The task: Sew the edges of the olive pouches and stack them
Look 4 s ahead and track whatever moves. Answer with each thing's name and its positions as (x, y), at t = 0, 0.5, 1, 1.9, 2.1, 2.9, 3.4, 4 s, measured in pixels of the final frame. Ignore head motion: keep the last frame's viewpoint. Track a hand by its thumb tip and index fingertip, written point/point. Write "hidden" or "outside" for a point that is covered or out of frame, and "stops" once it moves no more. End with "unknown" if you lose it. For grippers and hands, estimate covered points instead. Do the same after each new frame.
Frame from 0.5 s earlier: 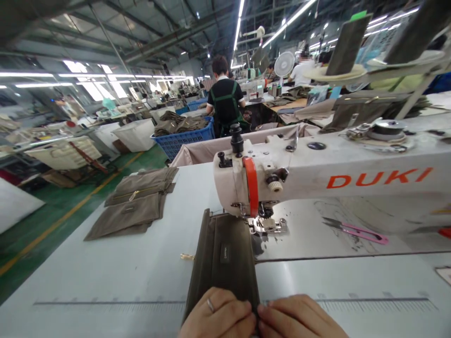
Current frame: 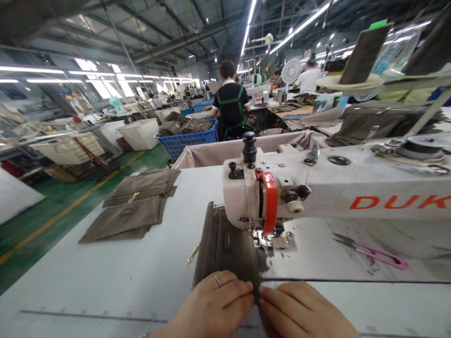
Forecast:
olive zippered pouch: (227, 252) (222, 229) (218, 210) (209, 271) (210, 273) (206, 236) (207, 231) (205, 227)
left hand: (248, 302)/(257, 304) (242, 269)/(258, 267) (245, 241)/(250, 239) (257, 328)/(256, 281) (259, 316)/(260, 289) (250, 266)/(258, 250) (251, 262)/(255, 254) (253, 244)/(256, 247)
right hand: (275, 315)/(261, 306) (269, 282)/(252, 269) (266, 260)/(252, 247) (275, 274)/(260, 274) (273, 277)/(258, 278) (275, 264)/(254, 251) (272, 251)/(274, 257) (267, 251)/(256, 250)

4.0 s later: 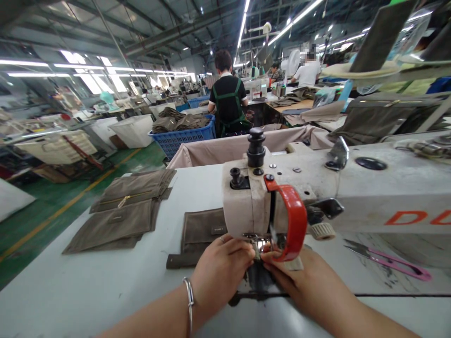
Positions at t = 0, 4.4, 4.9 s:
pink thread snips: (389, 261) (291, 245) (220, 314)
right hand: (273, 262)/(261, 261) (298, 278)/(288, 261) unknown

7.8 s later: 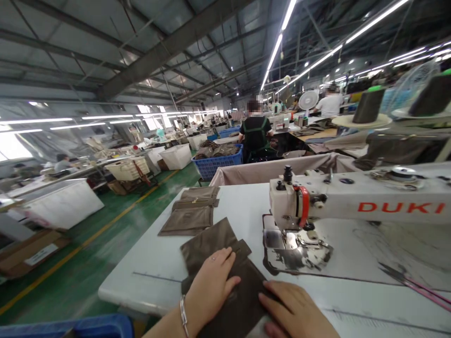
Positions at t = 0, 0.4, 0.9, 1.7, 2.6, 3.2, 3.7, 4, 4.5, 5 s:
olive zippered pouch: (236, 282) (241, 297) (266, 321) (244, 319) (256, 245) (256, 245) (257, 243) (257, 243) (258, 241) (254, 235)
left hand: (238, 281)/(240, 262) (243, 270)/(243, 269) (263, 292)/(260, 281) (263, 290)/(259, 291) (281, 250)/(292, 242) (281, 249)/(290, 245) (286, 257)/(292, 246) (274, 274)/(295, 254) (277, 260)/(297, 255) (286, 258)/(295, 253)
right hand: (273, 324)/(261, 300) (277, 302)/(269, 294) (287, 304)/(278, 310) outside/(260, 333) (298, 272)/(288, 269) (296, 272)/(292, 272) (306, 271)/(294, 269) (321, 253)/(316, 248) (308, 282)/(304, 285) (305, 274)/(296, 275)

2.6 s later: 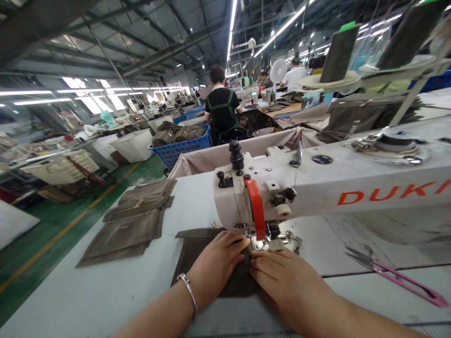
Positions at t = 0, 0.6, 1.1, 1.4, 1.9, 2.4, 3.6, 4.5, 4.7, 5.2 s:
olive zippered pouch: (211, 258) (211, 257) (212, 256) (212, 256) (211, 255) (207, 245) (212, 243) (206, 221) (218, 280) (216, 291)
left hand: (243, 256)/(255, 243) (244, 254)/(254, 246) (248, 265)/(255, 249) (233, 294)/(258, 262) (237, 275)/(260, 263) (248, 269)/(258, 259) (254, 275)/(261, 272) (245, 241)/(250, 242) (252, 261)/(255, 255) (211, 260)/(203, 251)
right hand: (262, 282)/(251, 281) (260, 285)/(255, 285) (271, 283)/(256, 284) (288, 250)/(282, 246) (273, 302)/(268, 307) (270, 290)/(260, 290) (275, 280)/(254, 273) (270, 266)/(256, 256) (271, 268)/(257, 259) (267, 275)/(255, 267)

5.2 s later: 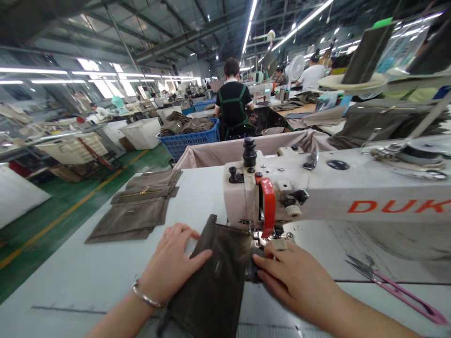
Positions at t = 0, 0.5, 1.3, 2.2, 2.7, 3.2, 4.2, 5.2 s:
olive zippered pouch: (214, 280) (228, 308) (237, 309) (235, 304) (231, 267) (229, 240) (221, 207) (213, 275)
left hand: (211, 251)/(204, 242) (201, 317)/(204, 277) outside outside unknown
right hand: (265, 272)/(253, 262) (245, 325)/(238, 332) outside outside unknown

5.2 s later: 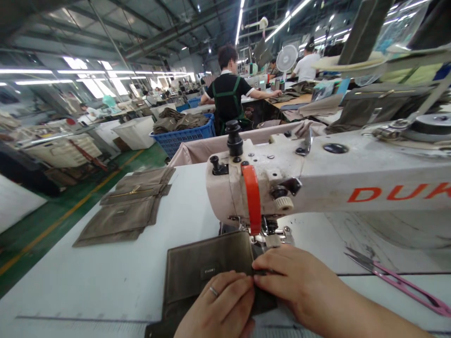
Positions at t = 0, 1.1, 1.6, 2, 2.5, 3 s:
olive zippered pouch: (206, 276) (206, 218) (201, 228) (200, 224) (201, 223) (197, 226)
left hand: (255, 317)/(258, 289) (236, 252)/(244, 247) (248, 250)/(254, 252) (245, 241)/(251, 240) (245, 238)/(248, 238) (242, 237)/(247, 239)
right hand: (268, 286)/(252, 286) (272, 243)/(273, 247) (259, 254)/(249, 254) (262, 245)/(252, 244) (259, 242)/(252, 243) (259, 240)/(249, 238)

